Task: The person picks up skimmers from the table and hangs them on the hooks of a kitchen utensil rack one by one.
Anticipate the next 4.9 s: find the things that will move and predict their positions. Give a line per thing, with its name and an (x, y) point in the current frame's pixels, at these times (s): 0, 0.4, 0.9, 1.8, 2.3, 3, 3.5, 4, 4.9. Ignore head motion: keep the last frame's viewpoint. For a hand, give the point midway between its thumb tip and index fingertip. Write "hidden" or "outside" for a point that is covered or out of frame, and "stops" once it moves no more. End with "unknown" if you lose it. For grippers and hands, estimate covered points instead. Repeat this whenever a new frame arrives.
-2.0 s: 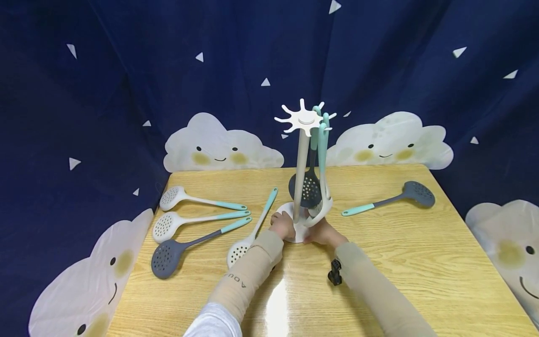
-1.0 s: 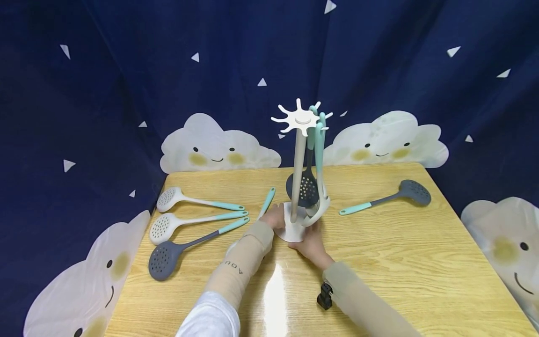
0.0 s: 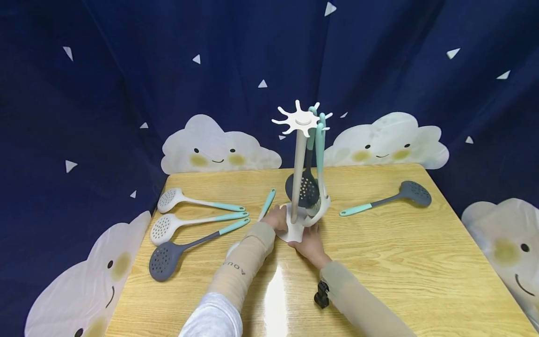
left hand: (288, 220) (288, 220) (287, 222) (288, 226) (289, 227) (289, 227) (288, 225) (274, 199) (279, 138)
right hand: (297, 230) (300, 229) (303, 227) (305, 226) (306, 225) (307, 224) (307, 225) (324, 214) (351, 198)

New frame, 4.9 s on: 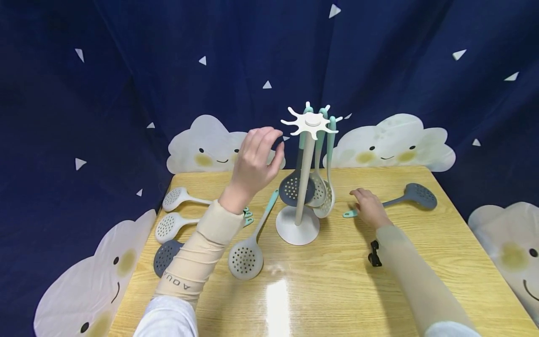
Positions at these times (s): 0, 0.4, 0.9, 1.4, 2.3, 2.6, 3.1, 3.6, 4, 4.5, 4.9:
dark gray skimmer with teal handle: (394, 201) (394, 201) (393, 201) (393, 201) (393, 193) (394, 187) (378, 169) (368, 167) (366, 166) (356, 169) (350, 172)
left hand: (282, 138) (291, 133) stops
right hand: (354, 199) (358, 203) (357, 211) (359, 213) (360, 196) (365, 182) (365, 158) (365, 144) (363, 139) (354, 140) (346, 145)

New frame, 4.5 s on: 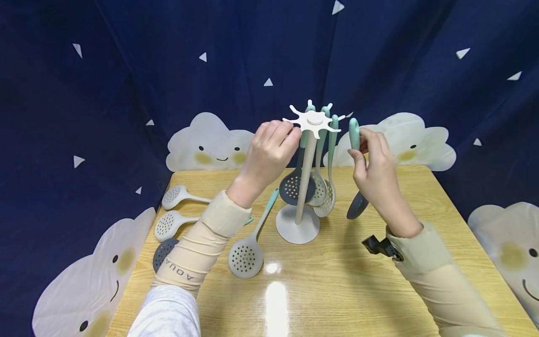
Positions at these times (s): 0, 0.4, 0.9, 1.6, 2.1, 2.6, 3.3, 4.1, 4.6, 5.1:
dark gray skimmer with teal handle: (359, 168) (352, 171) (347, 173) (334, 175) (326, 176) stops
left hand: (298, 131) (298, 131) (298, 131) (299, 131) (300, 131) (299, 131) (299, 131) (299, 131) (298, 135) (281, 151)
right hand: (356, 139) (348, 144) (342, 146) (333, 145) (329, 147) (327, 149) (333, 147) (347, 115) stops

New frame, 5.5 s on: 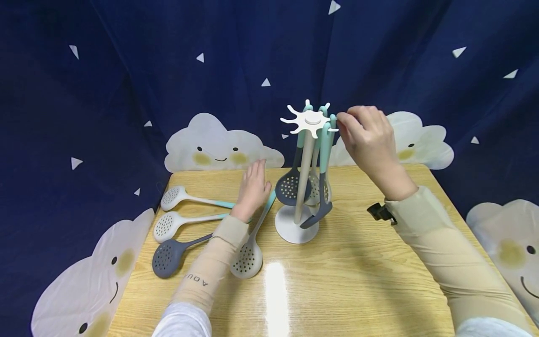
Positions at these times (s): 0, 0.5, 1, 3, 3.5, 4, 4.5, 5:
white skimmer with teal handle: (256, 229) (256, 229) (257, 229) (252, 222) (252, 212) (256, 197) (270, 195) (288, 192)
left hand: (269, 170) (270, 197) (271, 208) (263, 193) (267, 184) (266, 175) (279, 174) (296, 172)

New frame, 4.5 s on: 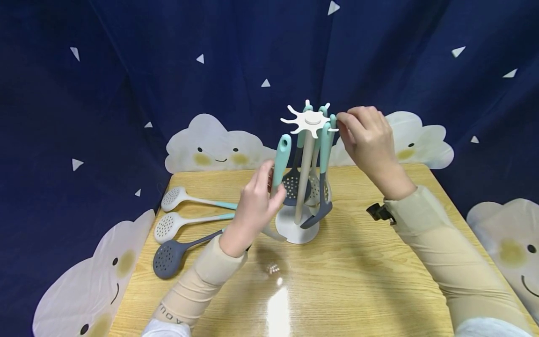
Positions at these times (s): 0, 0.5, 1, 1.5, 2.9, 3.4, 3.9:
white skimmer with teal handle: (271, 195) (288, 192) (296, 190) (298, 190) (305, 187) stops
left hand: (279, 175) (296, 172) (303, 172) (305, 170) (311, 168) (312, 168) (287, 173)

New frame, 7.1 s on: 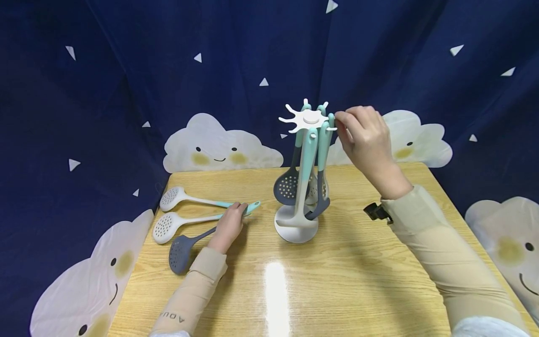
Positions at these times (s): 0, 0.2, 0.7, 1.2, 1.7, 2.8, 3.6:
dark gray skimmer with teal handle: (207, 233) (217, 228) (233, 211) (244, 197) (252, 185) (264, 179) (273, 181)
left hand: (248, 210) (255, 203) (261, 190) (263, 174) (270, 160) (282, 151) (288, 152)

